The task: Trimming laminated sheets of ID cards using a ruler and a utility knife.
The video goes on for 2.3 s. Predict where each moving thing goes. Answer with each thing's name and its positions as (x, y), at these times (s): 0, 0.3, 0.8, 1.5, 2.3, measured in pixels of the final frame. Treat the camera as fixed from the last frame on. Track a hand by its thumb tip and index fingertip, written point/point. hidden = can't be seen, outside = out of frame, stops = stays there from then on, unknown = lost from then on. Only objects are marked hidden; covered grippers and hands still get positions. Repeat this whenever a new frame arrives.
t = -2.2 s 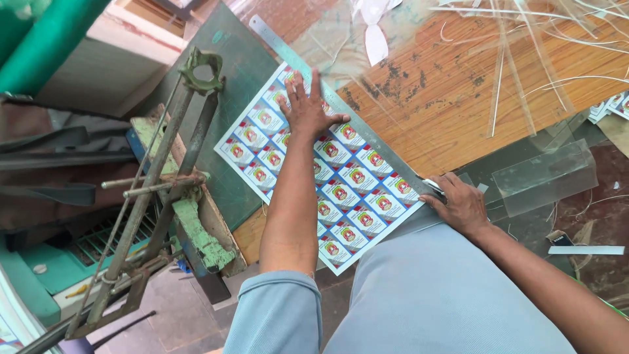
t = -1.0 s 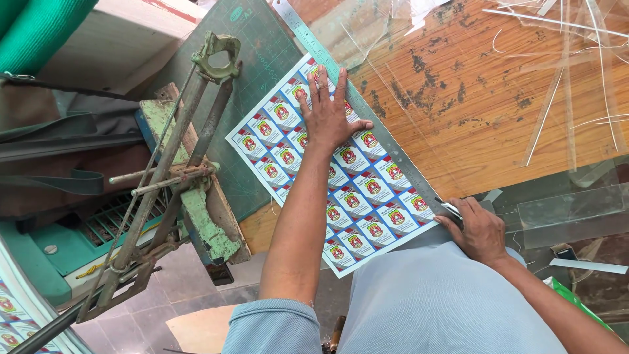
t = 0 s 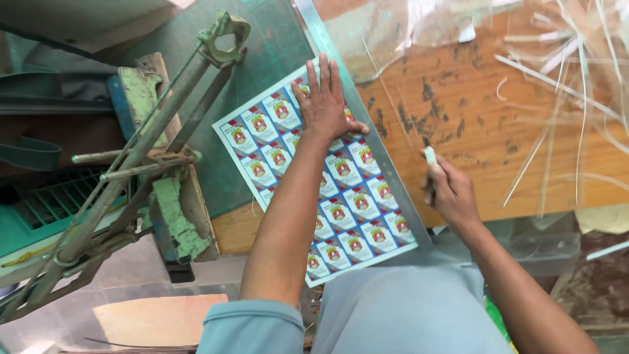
laminated ID card sheet with narrow borders: (316, 173) (315, 177) (302, 174) (297, 175) (305, 190)
long steel ruler: (364, 118) (361, 125) (354, 125) (354, 123) (350, 147)
white utility knife: (430, 159) (394, 117) (344, 66) (375, 108) (414, 161)
left hand: (368, 134)/(329, 61) (369, 140)/(330, 65) (361, 145)/(328, 67) (360, 145)/(332, 68) (298, 191)/(265, 193)
right hand: (433, 166)/(424, 153) (400, 113)/(384, 113) (348, 74)/(344, 48) (353, 94)/(346, 75) (408, 172)/(411, 144)

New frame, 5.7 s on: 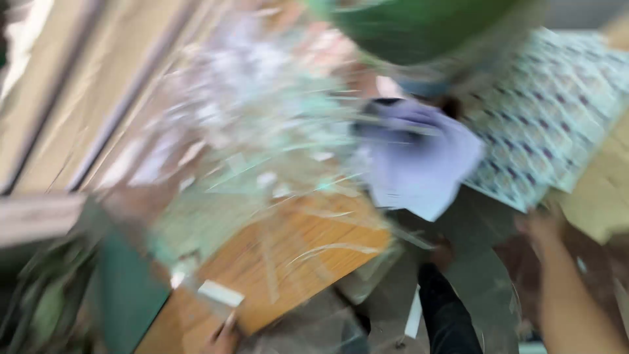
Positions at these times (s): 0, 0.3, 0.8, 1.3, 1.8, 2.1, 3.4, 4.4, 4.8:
long steel ruler: hidden (184, 248) (159, 275) (158, 276) (120, 289) (112, 314) (64, 327) stops
white utility knife: (221, 293) (221, 293) (213, 301) (229, 281) (231, 329) (219, 336) (184, 343) outside outside
thin clear laminate offcut: (228, 223) (228, 223) (228, 223) (228, 223) (228, 223) (228, 223) (228, 223) (207, 225) (198, 226)
right hand: (528, 207)/(547, 195) (509, 256)/(522, 246) (250, 308)/(249, 289) (255, 275)/(255, 268) (264, 316)/(260, 302) (255, 318)/(249, 308) (244, 310)/(239, 299) (251, 184)/(255, 186) (297, 172)/(284, 112)

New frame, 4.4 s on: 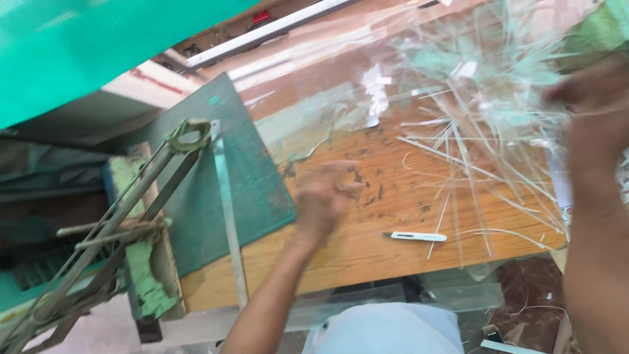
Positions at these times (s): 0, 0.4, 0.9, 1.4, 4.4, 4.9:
thin clear laminate offcut: (335, 160) (326, 154) (321, 122) hidden hidden hidden
left hand: (358, 187)/(353, 166) (332, 156)/(320, 156) (318, 116)/(318, 119) (509, 107)/(501, 79) outside outside
right hand: (542, 107)/(538, 111) (498, 124)/(526, 60) (581, 85)/(577, 84) (589, 127)/(568, 145) unknown

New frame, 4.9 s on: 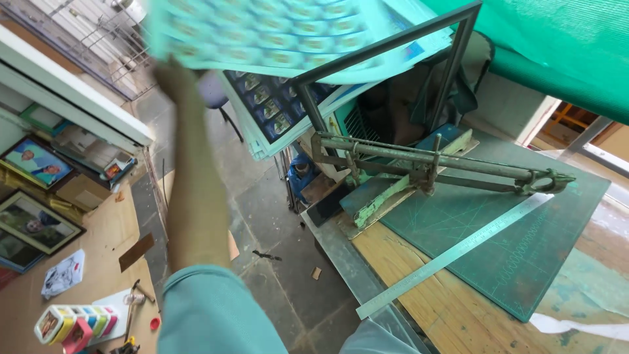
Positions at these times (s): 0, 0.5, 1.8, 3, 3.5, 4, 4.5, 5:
laminated ID card sheet with wide margin: (285, 29) (243, 14) (504, 283) (510, 290) (512, 301) (544, 298) (541, 284) (538, 289)
long steel ruler: (455, 254) (455, 254) (455, 254) (374, 255) (472, 291) (600, 337) (590, 327) (600, 325)
left hand: (171, 54)/(171, 57) (76, 69)/(66, 59) (479, 314)/(495, 285) (360, 282)/(362, 277) unknown

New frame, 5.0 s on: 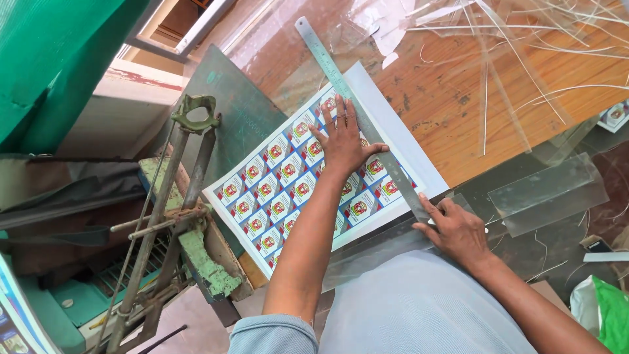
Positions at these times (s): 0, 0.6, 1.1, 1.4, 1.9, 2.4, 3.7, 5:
laminated ID card sheet with wide margin: (324, 177) (327, 167) (326, 166) (327, 168) (326, 168) (324, 168) (307, 177) (307, 173)
white utility knife: hidden (439, 220) (438, 222) (438, 223) (437, 226) (437, 226) (384, 113) hidden
right hand: (417, 229)/(420, 195) (432, 224)/(427, 193) (429, 226)/(426, 196) (428, 225)/(425, 196) (426, 227)/(423, 198) (426, 227)/(422, 199) (389, 124)/(389, 111) (377, 132)/(369, 109)

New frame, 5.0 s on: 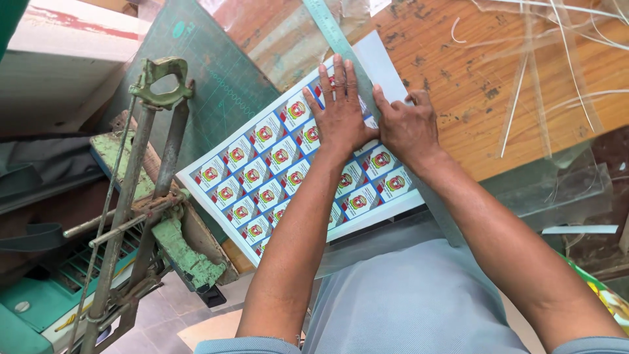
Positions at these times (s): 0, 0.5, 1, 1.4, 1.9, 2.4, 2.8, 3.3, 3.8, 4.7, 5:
laminated ID card sheet with wide margin: (305, 157) (318, 154) (319, 156) (317, 151) (311, 156) (315, 163) (309, 173) (289, 172) (284, 178) (281, 179) (278, 179)
long steel ruler: (374, 103) (381, 111) (384, 121) (375, 108) (371, 91) (390, 115) (388, 125) (370, 123) (371, 128) (366, 128) (364, 123)
white utility knife: hidden hidden hidden (470, 180) (421, 179) (521, 167) (556, 163) outside outside hidden hidden
wide white offcut strip: hidden hidden hidden hidden (404, 111) (453, 128) (490, 113) (554, 104) outside hidden hidden
left hand: (383, 130)/(345, 61) (393, 138)/(344, 61) (392, 137)/(342, 61) (387, 134)/(347, 66) (392, 132)/(358, 70) (394, 129)/(357, 70) (383, 129)/(350, 72) (367, 127)/(325, 58) (366, 129)/(325, 61) (359, 127)/(337, 71) (363, 130)/(336, 70)
right hand: (385, 113)/(376, 86) (426, 184)/(419, 160) (457, 227)/(450, 203) (467, 191)/(473, 173) (418, 180)/(429, 178) (501, 161)/(512, 165) (539, 161)/(542, 158) outside outside (354, 92)/(351, 69) (353, 92)/(346, 68)

